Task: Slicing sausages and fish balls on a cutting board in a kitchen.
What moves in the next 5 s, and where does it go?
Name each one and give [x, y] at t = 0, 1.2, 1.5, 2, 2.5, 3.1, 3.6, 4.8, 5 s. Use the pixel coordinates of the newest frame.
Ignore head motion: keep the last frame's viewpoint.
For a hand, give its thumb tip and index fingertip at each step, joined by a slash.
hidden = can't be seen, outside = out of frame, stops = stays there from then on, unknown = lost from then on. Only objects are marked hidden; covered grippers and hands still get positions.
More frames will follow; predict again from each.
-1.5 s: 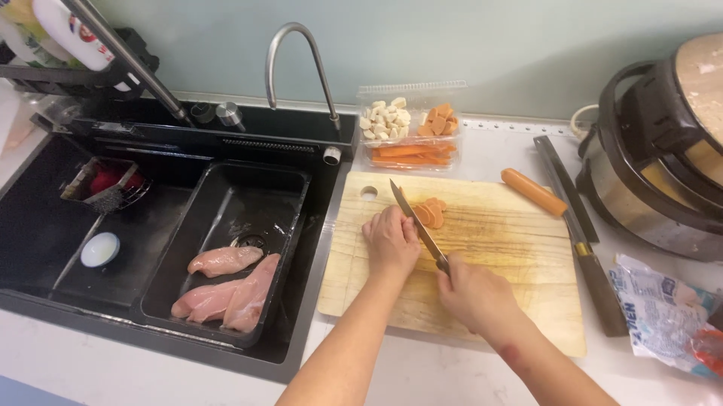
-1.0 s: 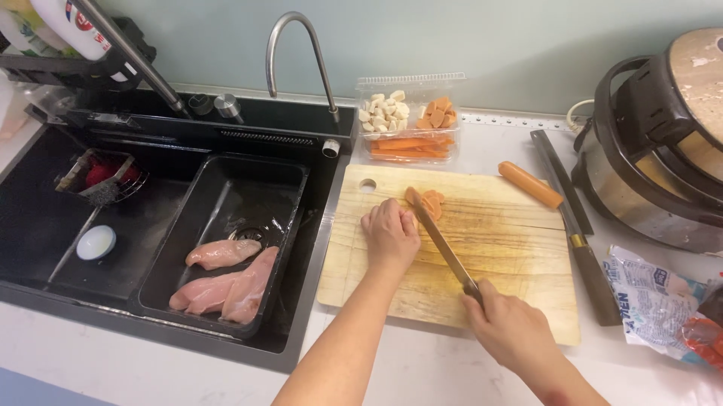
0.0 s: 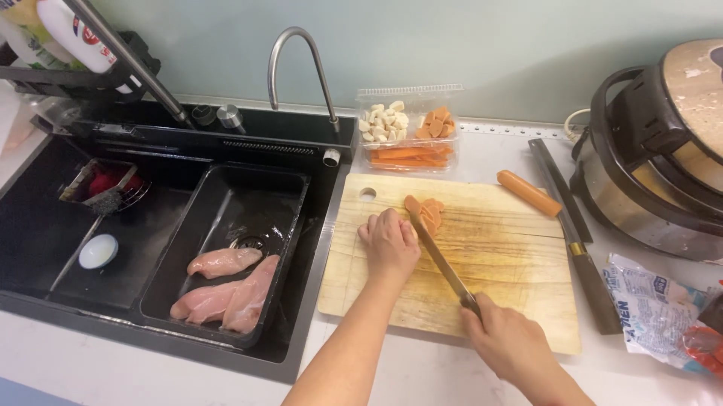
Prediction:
kitchen knife with dark handle: [444, 266] [447, 262] [446, 254] [433, 245] [440, 275] [437, 255] [423, 240] [438, 251] [436, 254]
orange sausage piece: [409, 227] [412, 229] [414, 224] [411, 227] hidden hidden hidden [411, 239] [411, 243]
left hand: [408, 224]/[404, 227] [409, 230]/[403, 229] [412, 224]/[407, 228] [410, 225]/[406, 227] [410, 223]/[403, 226] [407, 223]/[403, 227] [408, 224]/[402, 225] [418, 239]/[408, 237] [420, 240]/[408, 241]
right hand: [465, 311]/[479, 315] [467, 303]/[479, 314] [462, 292]/[471, 300] [450, 285]/[460, 297] [455, 315]/[469, 318] [454, 295]/[466, 306] [436, 283]/[442, 294] [452, 296]/[463, 307] [450, 298]/[461, 307]

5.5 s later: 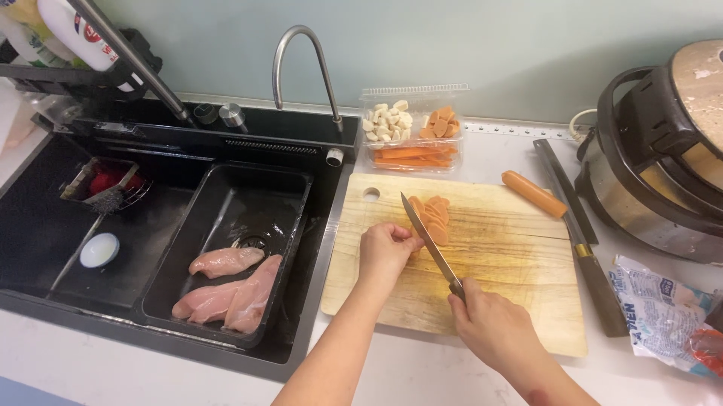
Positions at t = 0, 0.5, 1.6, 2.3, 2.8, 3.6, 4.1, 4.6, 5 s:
kitchen knife with dark handle: [435, 253] [435, 270] [426, 251] [440, 260] [423, 249] [436, 263] [423, 252] [445, 268] [435, 263]
right hand: [453, 297]/[467, 300] [455, 316]/[471, 315] [446, 292]/[462, 295] [460, 304]/[473, 307] [445, 295]/[461, 296] [457, 309]/[475, 313] [444, 298]/[460, 301] [465, 314]/[479, 314] [454, 311]/[471, 313]

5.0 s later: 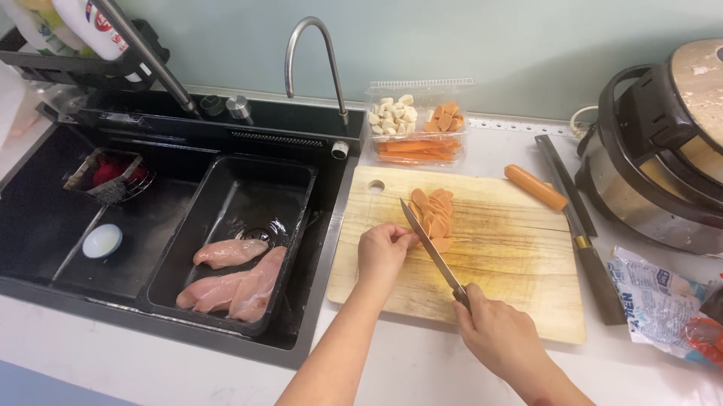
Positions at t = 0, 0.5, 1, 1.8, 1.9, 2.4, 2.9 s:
kitchen knife with dark handle: [437, 258] [425, 247] [445, 258] [431, 253] [427, 247] [460, 259] [486, 253]
orange sausage piece: [415, 241] [414, 244] [416, 237] [417, 241] [417, 241] [421, 231] [436, 224]
left hand: [414, 237]/[411, 239] [417, 241]/[411, 239] [414, 235]/[411, 236] [416, 238]/[412, 238] [415, 238]/[412, 238] [413, 234]/[405, 218] [427, 230]/[434, 211]
right hand: [456, 306]/[472, 308] [446, 293]/[460, 297] [464, 305]/[480, 308] [449, 290]/[461, 298] [447, 289]/[457, 300] [489, 310]/[504, 307] [520, 294]/[523, 263]

